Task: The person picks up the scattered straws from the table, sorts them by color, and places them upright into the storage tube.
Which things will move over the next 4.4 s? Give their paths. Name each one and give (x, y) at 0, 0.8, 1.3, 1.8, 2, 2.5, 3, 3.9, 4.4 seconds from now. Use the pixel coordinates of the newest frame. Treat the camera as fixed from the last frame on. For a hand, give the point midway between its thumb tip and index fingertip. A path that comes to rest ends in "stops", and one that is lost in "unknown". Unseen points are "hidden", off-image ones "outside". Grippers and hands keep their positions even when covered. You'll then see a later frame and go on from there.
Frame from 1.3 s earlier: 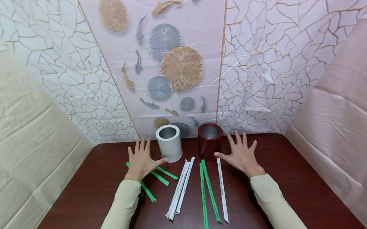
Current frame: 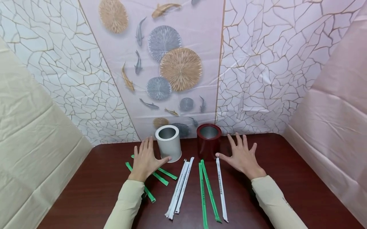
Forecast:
white wrapped straw: hidden hidden (253, 165) (254, 165) (251, 166) (246, 162) (226, 119) (170, 117) (164, 136)
left hand: (165, 146) (172, 131) (179, 129) stops
right hand: (226, 143) (230, 146) (242, 153) (253, 163) (253, 165) (246, 160) (226, 120) (171, 116) (169, 126)

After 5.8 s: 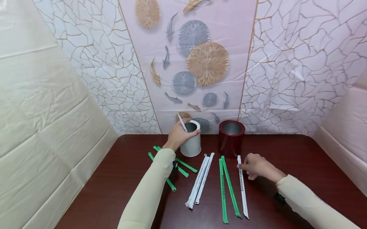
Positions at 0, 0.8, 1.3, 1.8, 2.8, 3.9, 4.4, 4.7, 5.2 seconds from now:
white wrapped straw: (243, 186) (233, 154) (199, 103) (191, 125) (188, 131) stops
white wrapped straw: (205, 177) (205, 177) (205, 177) (205, 177) (205, 178) (209, 170) (205, 109) (196, 98) (190, 115)
right hand: (245, 168) (231, 140) (204, 97) (193, 116) (208, 161) (211, 161) (205, 105) (197, 95) (193, 114)

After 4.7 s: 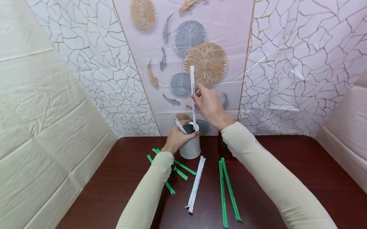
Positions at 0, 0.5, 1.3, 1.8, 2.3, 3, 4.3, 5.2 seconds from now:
white wrapped straw: (193, 99) (189, 116) (188, 126) stops
white wrapped straw: (197, 184) (197, 184) (197, 184) (197, 183) (200, 186) (206, 136) (191, 126) (191, 126)
right hand: (195, 96) (191, 116) (205, 145) (205, 175) (205, 173) (209, 124) (200, 119) (201, 180)

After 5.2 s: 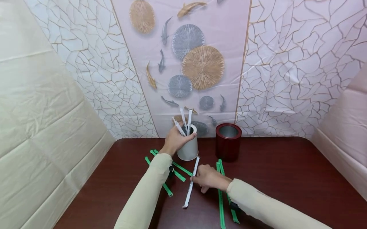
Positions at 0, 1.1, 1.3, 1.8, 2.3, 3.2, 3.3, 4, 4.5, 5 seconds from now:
white wrapped straw: (192, 181) (201, 165) (203, 140) (196, 102) (190, 122) (193, 132) stops
left hand: (196, 128) (196, 129) (195, 129) (196, 129) (195, 128) (196, 129) (196, 129) (195, 129) (195, 128) (181, 124)
right hand: (198, 181) (203, 161) (203, 140) (198, 98) (192, 117) (206, 116) (211, 113) (224, 126) stops

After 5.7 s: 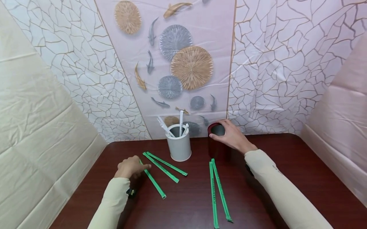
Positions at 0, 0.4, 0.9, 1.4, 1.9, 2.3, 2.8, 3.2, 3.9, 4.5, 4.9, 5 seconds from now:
green wrapped straw: (151, 179) (149, 180) (146, 175) (157, 142) (190, 105) (212, 115) (223, 134) stops
left hand: (149, 168) (151, 173) (151, 167) (164, 133) (196, 105) (217, 112) (219, 129) (192, 137) (155, 152) (158, 163) (158, 161) (158, 153)

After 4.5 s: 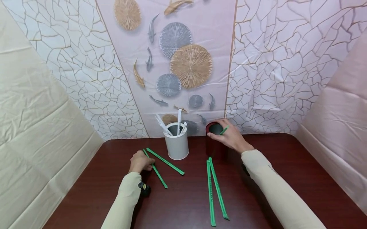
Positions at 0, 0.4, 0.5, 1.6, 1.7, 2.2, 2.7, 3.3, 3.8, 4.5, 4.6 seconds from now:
green wrapped straw: (155, 168) (153, 167) (153, 163) (201, 108) (204, 115) (211, 130) stops
green wrapped straw: (165, 162) (165, 162) (165, 162) (165, 162) (165, 162) (165, 162) (165, 162) (166, 162) (164, 164) (154, 146) (155, 134)
left hand: (156, 162) (156, 160) (156, 152) (206, 106) (208, 111) (208, 130) (172, 130) (162, 153) (162, 156) (156, 138) (157, 127)

